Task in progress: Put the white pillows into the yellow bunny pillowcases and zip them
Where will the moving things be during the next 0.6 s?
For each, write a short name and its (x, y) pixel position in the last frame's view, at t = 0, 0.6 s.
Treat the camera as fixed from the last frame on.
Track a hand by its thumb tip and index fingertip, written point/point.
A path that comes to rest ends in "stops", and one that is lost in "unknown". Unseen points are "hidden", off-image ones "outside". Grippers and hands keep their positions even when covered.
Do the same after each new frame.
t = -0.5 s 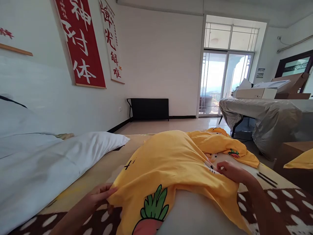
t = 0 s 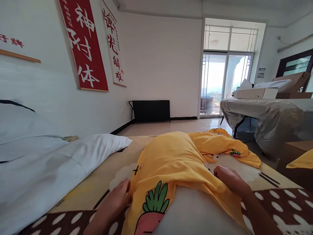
left hand: (134, 190)/(130, 191) (153, 196)/(163, 183)
right hand: (216, 176)/(214, 178) (210, 181)/(199, 178)

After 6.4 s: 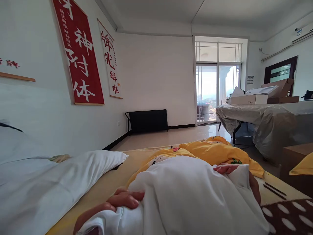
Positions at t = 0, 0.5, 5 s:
white pillow: (183, 196) (176, 193) hidden
right hand: (231, 178)/(225, 177) (201, 208)/(196, 214) unknown

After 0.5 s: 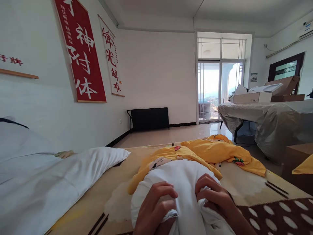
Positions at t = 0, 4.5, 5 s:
white pillow: (179, 189) hidden (185, 192)

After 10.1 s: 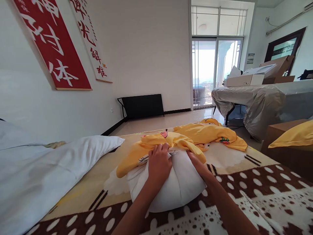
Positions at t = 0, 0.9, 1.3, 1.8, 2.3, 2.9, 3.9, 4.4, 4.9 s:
white pillow: (174, 183) (169, 175) (159, 177) (182, 164) (177, 172) (184, 176) (187, 174) (189, 173) (143, 191)
yellow bunny pillowcase: (159, 144) (158, 142) (165, 147) (176, 134) (172, 141) (173, 148) (182, 153) (172, 143) (143, 151)
left hand: (166, 156)/(169, 151) (173, 153)/(174, 147) (181, 167)/(186, 164) (168, 159)/(174, 154) (160, 161)/(160, 155) (156, 165)/(155, 166) (177, 196)/(179, 204) (139, 172)/(141, 171) (99, 170)/(95, 173)

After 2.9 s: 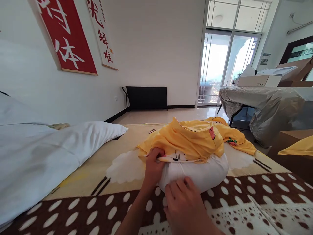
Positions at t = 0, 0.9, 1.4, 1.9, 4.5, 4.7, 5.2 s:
white pillow: (196, 173) (203, 173) (209, 173) (152, 185) (191, 171) (194, 177) (200, 213)
yellow bunny pillowcase: (183, 142) (199, 149) (185, 137) (152, 142) (221, 139) (227, 146) (226, 162)
left hand: (165, 158)/(163, 159) (195, 195)/(195, 204) (149, 163)/(151, 163) (106, 156)/(102, 158) (150, 168)/(146, 174) (134, 165)/(138, 167) (150, 174)/(159, 167)

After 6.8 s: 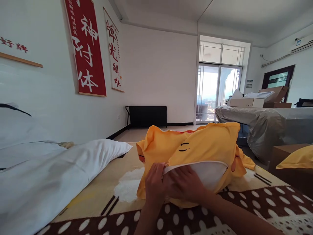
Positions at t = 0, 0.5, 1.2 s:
white pillow: (201, 175) (207, 170) (195, 159)
yellow bunny pillowcase: (193, 151) (186, 156) (187, 148)
left hand: (163, 168)/(167, 166) (183, 178)/(180, 189) (166, 165)/(168, 159)
right hand: (174, 183)/(169, 172) (177, 175)/(174, 171) (218, 163)/(222, 172)

